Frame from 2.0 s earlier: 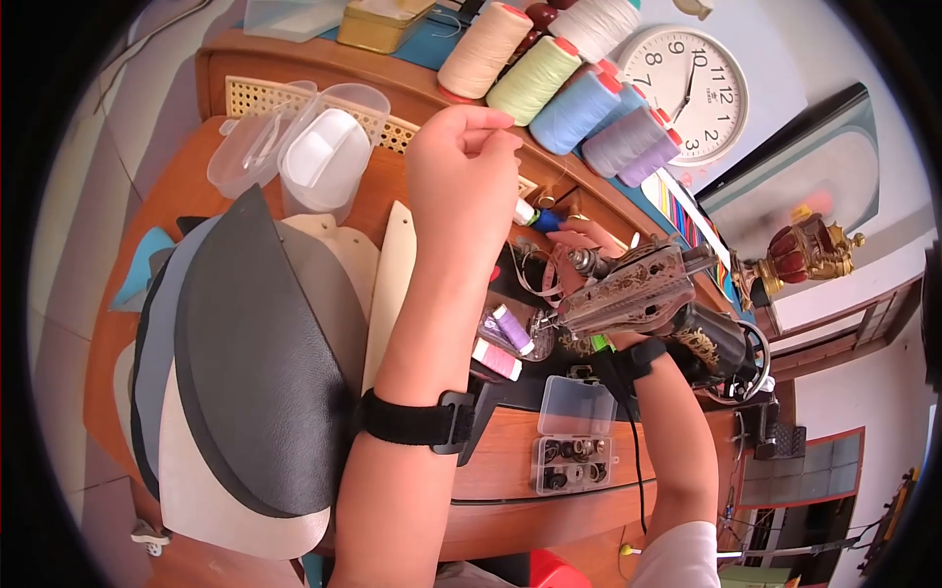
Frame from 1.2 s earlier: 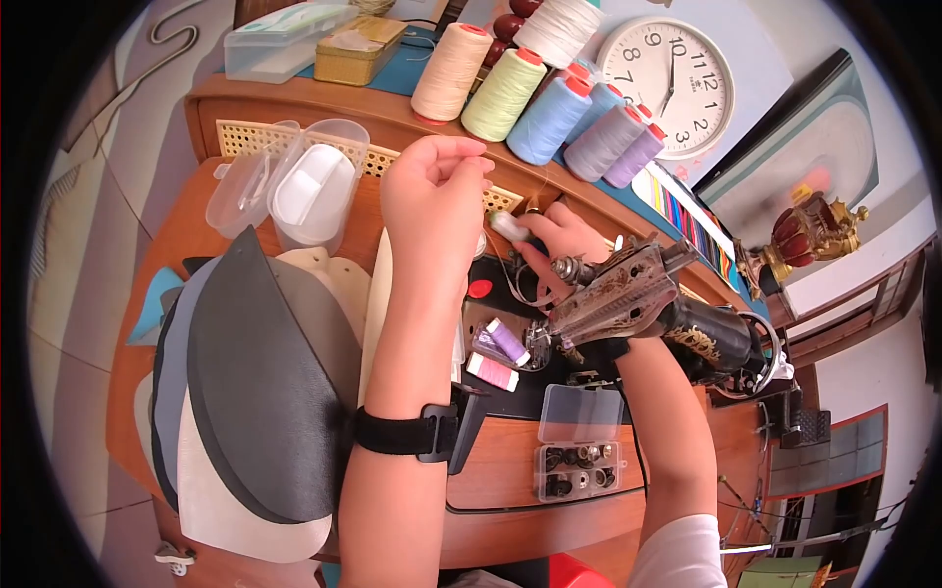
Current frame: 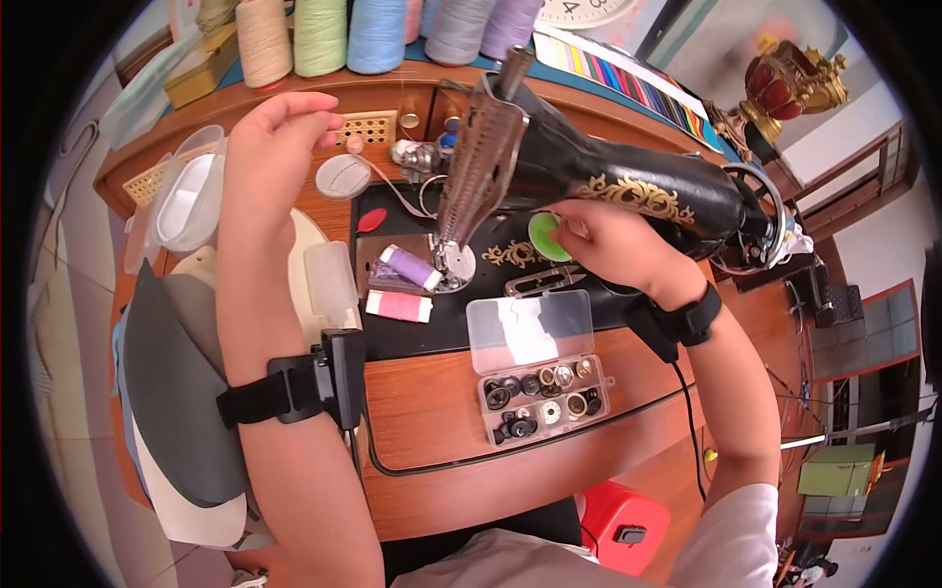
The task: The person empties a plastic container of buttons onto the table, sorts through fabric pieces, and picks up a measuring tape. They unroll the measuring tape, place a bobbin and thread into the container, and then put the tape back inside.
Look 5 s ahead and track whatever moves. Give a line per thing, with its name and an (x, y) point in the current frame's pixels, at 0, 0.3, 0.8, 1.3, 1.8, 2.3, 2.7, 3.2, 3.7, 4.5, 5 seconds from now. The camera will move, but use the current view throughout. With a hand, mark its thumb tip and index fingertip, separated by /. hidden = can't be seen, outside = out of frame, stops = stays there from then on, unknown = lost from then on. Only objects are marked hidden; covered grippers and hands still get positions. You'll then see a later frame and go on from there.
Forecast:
clear rectangular button box: (540, 385) (540, 385) (540, 385) (540, 385) (540, 385) (540, 385) (540, 385) (548, 386) (553, 401) (546, 403) (559, 402)
cream half-moon fabric piece: (306, 279) (306, 279) (306, 279) (306, 279) (277, 291) (277, 277) (293, 321) stops
left hand: (327, 112)/(332, 99) (334, 123)/(339, 113) (336, 140)/(332, 119) (371, 372)/(375, 304) (350, 400)/(357, 362) (302, 377)/(304, 343) (467, 448)/(458, 401) (520, 462)/(526, 344) (519, 463)/(551, 355) (541, 457)/(559, 395) (550, 456)/(561, 398)
right hand: (560, 246)/(539, 216) (574, 275)/(563, 263) (570, 280)/(585, 203) (596, 366)/(589, 355) (613, 336)/(607, 330) (618, 318)/(608, 310) (607, 318)/(611, 307) (602, 327)/(610, 299) (623, 408)/(616, 375) (606, 417)/(589, 374) (606, 425)/(579, 370)

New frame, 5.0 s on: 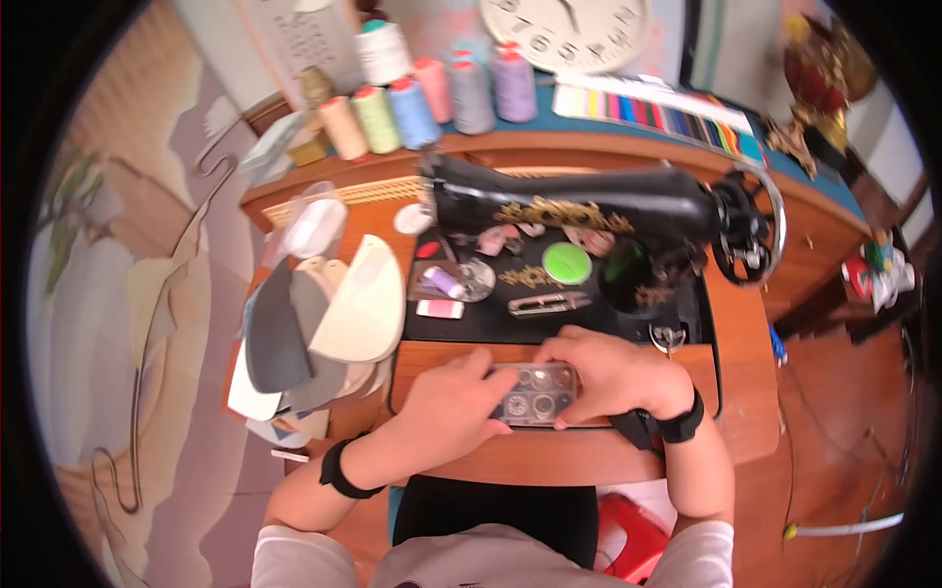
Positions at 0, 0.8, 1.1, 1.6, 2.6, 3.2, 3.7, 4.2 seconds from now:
clear rectangular button box: (530, 394) (397, 331) (319, 243) (348, 209) (368, 217) (357, 213) stops
clear oval container with hinged lid: (306, 223) (306, 223) (306, 223) (306, 223) (306, 223) (306, 223) (311, 232) (285, 215)
white oval divided tray: (315, 228) (315, 228) (315, 228) (315, 228) (315, 228) (315, 228) (315, 229) (286, 218)
left hand: (502, 431)/(512, 380) (364, 354)/(378, 284) (304, 263)/(311, 220) (326, 230)/(339, 195) (352, 237)/(358, 212) (334, 213)/(326, 200) (280, 247)/(273, 240) (233, 234)/(239, 213)
right hand: (565, 422)/(544, 367) (431, 365)/(406, 298) (350, 259)/(339, 216) (366, 231)/(371, 191) (384, 234)/(391, 199) (390, 233)/(395, 209) (299, 235)/(320, 225) (279, 229)/(293, 203)

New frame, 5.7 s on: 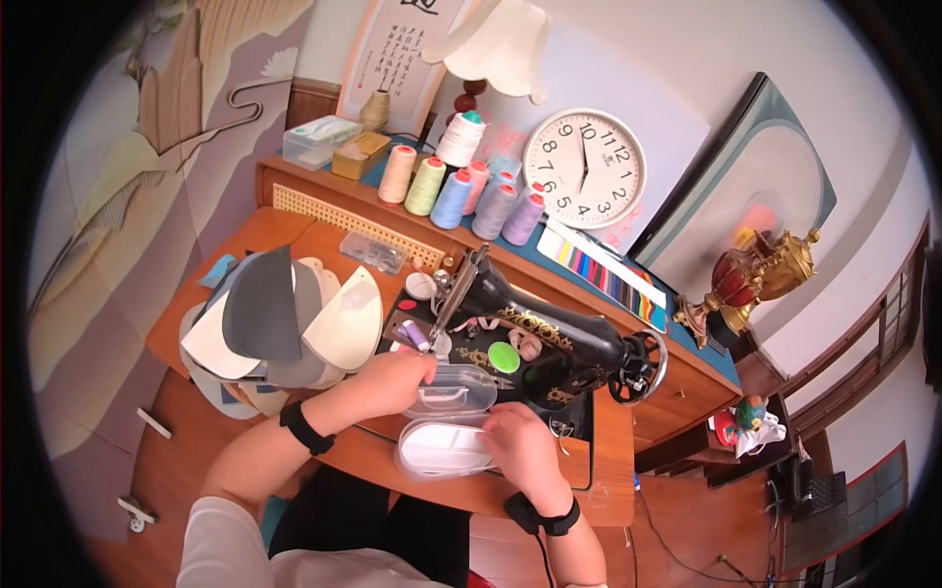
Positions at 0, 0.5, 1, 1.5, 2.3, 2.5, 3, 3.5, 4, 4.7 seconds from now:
clear oval container with hinged lid: (446, 426) (455, 442) (461, 448) (460, 449) (468, 439) (471, 426) (466, 423) (463, 413) stops
white oval divided tray: (446, 448) (517, 408) (552, 460) (532, 470) (524, 464) stops
left hand: (410, 383)/(420, 381) (425, 392)/(439, 392) (465, 407)/(466, 396) (464, 405)/(457, 395) (449, 362)/(459, 365) (451, 349)/(460, 351) (443, 367)/(454, 368) (444, 361)/(447, 359) (398, 273)/(403, 271) (422, 301)/(421, 283)
right hand: (484, 438)/(490, 427) (560, 411)/(565, 415) (579, 456)/(580, 452) (550, 464)/(552, 460) (479, 490)/(493, 463) (476, 473)/(498, 466) (467, 457)/(494, 452) (499, 426)/(523, 405) (508, 365)/(509, 344) (497, 371)/(493, 343)

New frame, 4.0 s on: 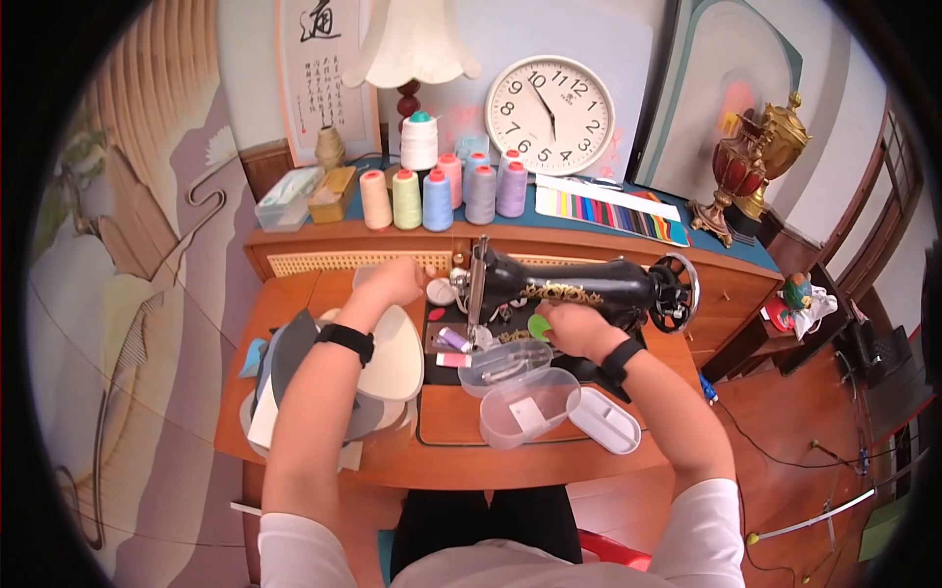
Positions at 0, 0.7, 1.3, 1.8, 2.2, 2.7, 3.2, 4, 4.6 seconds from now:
small round white case: (442, 291) (440, 288) (438, 285) (420, 289) (446, 320) (500, 369) (524, 389) (496, 412) (484, 415)
small round green cup: (540, 325) (535, 327) (537, 329) (538, 328) (539, 329) (541, 324) (561, 327) (543, 404) (527, 413)
left hand: (414, 291)/(418, 287) (448, 306)/(440, 289) (442, 300)/(431, 281) (418, 305)/(395, 285) (439, 342)/(413, 322) (497, 395)/(474, 369) (517, 418)/(508, 391) (488, 438)/(484, 414) (479, 444)/(464, 424)
right hand: (549, 335)/(543, 315) (541, 344)/(528, 318) (551, 339)/(535, 323) (547, 346)/(534, 318) (539, 346)/(543, 315) (544, 342)/(541, 318) (557, 346)/(557, 315) (549, 424)/(539, 398) (531, 436)/(526, 410)

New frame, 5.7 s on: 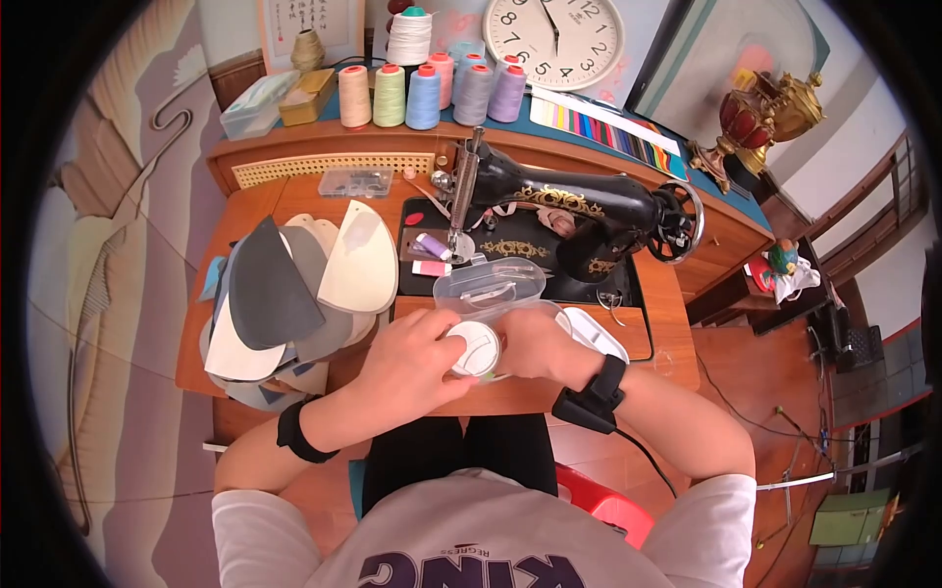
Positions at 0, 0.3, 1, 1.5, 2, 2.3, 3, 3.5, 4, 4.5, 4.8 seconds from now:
small round white case: (473, 347) (470, 344) (536, 327) (539, 335) (533, 342) (528, 344) (518, 347) stops
left hand: (466, 379)/(441, 369) (464, 376)/(436, 368) (522, 346)/(529, 313) (509, 354)/(523, 337) (499, 353)/(510, 338) (515, 345)/(516, 340) (465, 368)/(481, 305) (447, 334)/(464, 273) (408, 286)/(411, 261) (410, 286)/(414, 276) (420, 274)/(423, 264)
right hand: (497, 364)/(503, 350) (505, 356)/(506, 346) (570, 333)/(565, 294) (566, 337)/(558, 298) (568, 338)/(560, 301) (571, 343)/(563, 299) (528, 365)/(542, 304) (546, 325)/(560, 279) (417, 241)/(416, 240) stops

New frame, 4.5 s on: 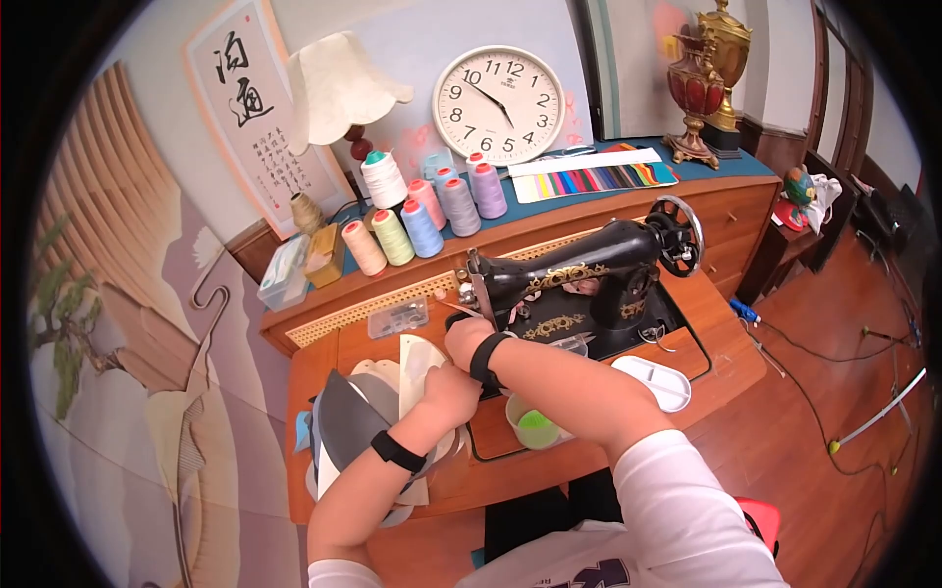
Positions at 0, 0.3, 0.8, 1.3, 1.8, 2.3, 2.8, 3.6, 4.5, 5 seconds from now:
small pink thread spool: hidden hidden hidden (506, 377) (537, 390) (575, 400) (584, 413) stops
left hand: (473, 393)/(474, 383) (478, 380)/(478, 370) (474, 383)/(472, 373) (494, 402)/(480, 389) (523, 414)/(514, 397) (555, 419)/(547, 401) (563, 422)/(561, 413) (572, 418)/(578, 409) (473, 373)/(473, 369) (466, 362)/(470, 356)
right hand: (464, 358)/(467, 353) (465, 356)/(465, 353) (464, 351)/(458, 345) (586, 400)/(579, 394) (583, 398)/(578, 395) (602, 374)/(598, 364) (600, 377)/(599, 373) (597, 378)/(597, 373) (590, 368)/(602, 362) (606, 365)/(612, 357)

